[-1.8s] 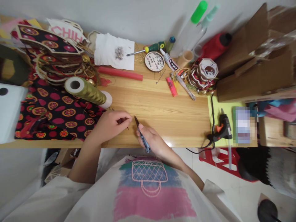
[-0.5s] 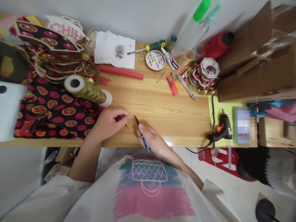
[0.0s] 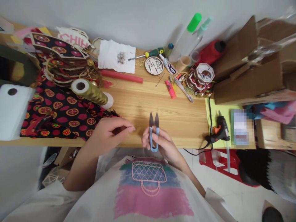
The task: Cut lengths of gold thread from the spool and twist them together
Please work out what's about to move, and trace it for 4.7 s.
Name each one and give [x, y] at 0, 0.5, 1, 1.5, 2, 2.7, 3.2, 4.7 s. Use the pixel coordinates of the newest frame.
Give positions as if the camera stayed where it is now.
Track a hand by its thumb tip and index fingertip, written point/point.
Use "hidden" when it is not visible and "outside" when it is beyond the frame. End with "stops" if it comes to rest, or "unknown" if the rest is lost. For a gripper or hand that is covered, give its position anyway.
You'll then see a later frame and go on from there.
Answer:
blue thread snips: [154, 131] [155, 129] [185, 124] [187, 123] [186, 123] [191, 123] [205, 128] [139, 138]
left hand: [133, 128]/[132, 133] [139, 138]/[138, 146] [132, 129]/[132, 134] [128, 122]/[126, 127] stops
right hand: [151, 133]/[146, 136] [146, 138]/[145, 138] [175, 128]/[175, 131] [181, 126]/[182, 129] [179, 126]/[180, 129] [184, 122]/[185, 132] [216, 122]/[200, 125] [139, 124]/[132, 138]

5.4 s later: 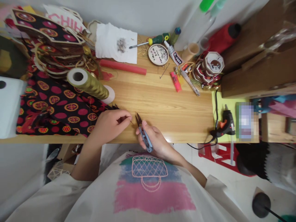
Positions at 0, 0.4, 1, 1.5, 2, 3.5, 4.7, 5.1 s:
blue thread snips: [144, 133] [144, 133] [144, 134] [144, 134] [145, 135] [194, 137] [175, 132] [175, 131]
left hand: [130, 118]/[130, 122] [130, 118]/[130, 121] [130, 118]/[130, 121] [129, 118]/[129, 122] [130, 118]/[130, 121] [141, 129]/[139, 117] [142, 128]/[139, 117] [142, 125]/[139, 113]
right hand: [144, 119]/[136, 135] [144, 119]/[138, 135] [143, 120]/[138, 135] [143, 121]/[139, 135] [142, 121]/[139, 136] [189, 135]/[185, 128] [181, 135]/[180, 122] [180, 132]/[180, 120]

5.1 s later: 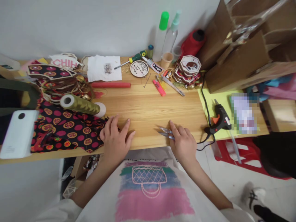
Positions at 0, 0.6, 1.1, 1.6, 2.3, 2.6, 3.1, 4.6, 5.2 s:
blue thread snips: [167, 133] [165, 129] [165, 124] [166, 123] [161, 128] [161, 127] [160, 124] [164, 120] [162, 120]
length of gold thread: hidden [149, 120] [148, 117] [149, 116] [149, 115] [149, 114] [149, 112] [150, 110] [151, 109]
left hand: [132, 132]/[129, 121] [133, 128]/[130, 117] [133, 123]/[130, 113] [132, 122]/[130, 111] [140, 128]/[141, 117] [140, 127]/[140, 116] [140, 124]/[140, 114] [136, 121]/[133, 109] [142, 121]/[139, 108]
right hand: [172, 134]/[170, 122] [170, 130]/[171, 119] [170, 126]/[170, 115] [171, 124]/[171, 113] [165, 129]/[162, 117] [164, 127]/[162, 116] [164, 126]/[162, 114] [168, 121]/[167, 110] [166, 121]/[165, 110]

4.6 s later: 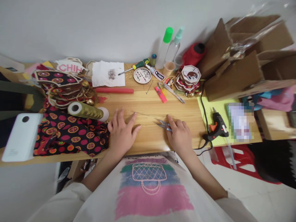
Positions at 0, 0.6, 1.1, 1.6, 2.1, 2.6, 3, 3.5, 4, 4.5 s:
blue thread snips: [165, 126] [163, 126] [163, 122] [161, 127] [160, 127] [161, 130] [188, 118] [190, 120] stops
left hand: [138, 126]/[135, 115] [144, 127]/[141, 114] [145, 125]/[141, 112] [148, 129]/[149, 116] [151, 124]/[152, 112] [148, 132]/[150, 118] [134, 126]/[129, 112] [128, 126]/[126, 115] stops
right hand: [168, 127]/[168, 116] [166, 127]/[166, 116] [167, 124]/[167, 112] [165, 128]/[163, 117] [165, 128]/[163, 117] [165, 129]/[162, 119] [183, 121]/[191, 114] [128, 136]/[130, 119] [145, 133]/[147, 115] [148, 136]/[151, 120]

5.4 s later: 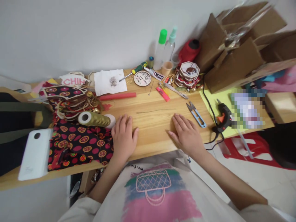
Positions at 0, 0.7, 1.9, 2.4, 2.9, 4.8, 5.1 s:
left hand: [136, 129]/[132, 119] [148, 168]/[153, 160] [44, 131]/[47, 127] unknown
right hand: [168, 131]/[171, 117] [228, 157]/[232, 166] [137, 152]/[141, 154] [152, 149]/[154, 153] [154, 143]/[157, 146] [172, 147]/[169, 156] [154, 139]/[150, 144]

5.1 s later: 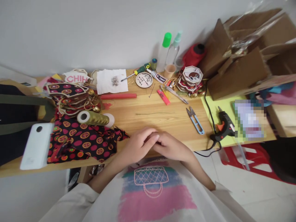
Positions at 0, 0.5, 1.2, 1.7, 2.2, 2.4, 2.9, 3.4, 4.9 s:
left hand: [157, 136]/[161, 135] [145, 132]/[143, 137] [155, 136]/[158, 118] [146, 121]/[147, 123] [147, 126]/[149, 126] [147, 125]/[149, 127] [145, 123]/[147, 125] [144, 126]/[148, 126] [140, 116]/[140, 119]
right hand: [150, 143]/[146, 147] [157, 135]/[151, 129] [156, 135]/[151, 128] [152, 126]/[149, 123] [152, 124]/[149, 123] [153, 121]/[149, 122] [168, 110]/[167, 111] [165, 112]/[161, 115] [172, 114]/[171, 117]

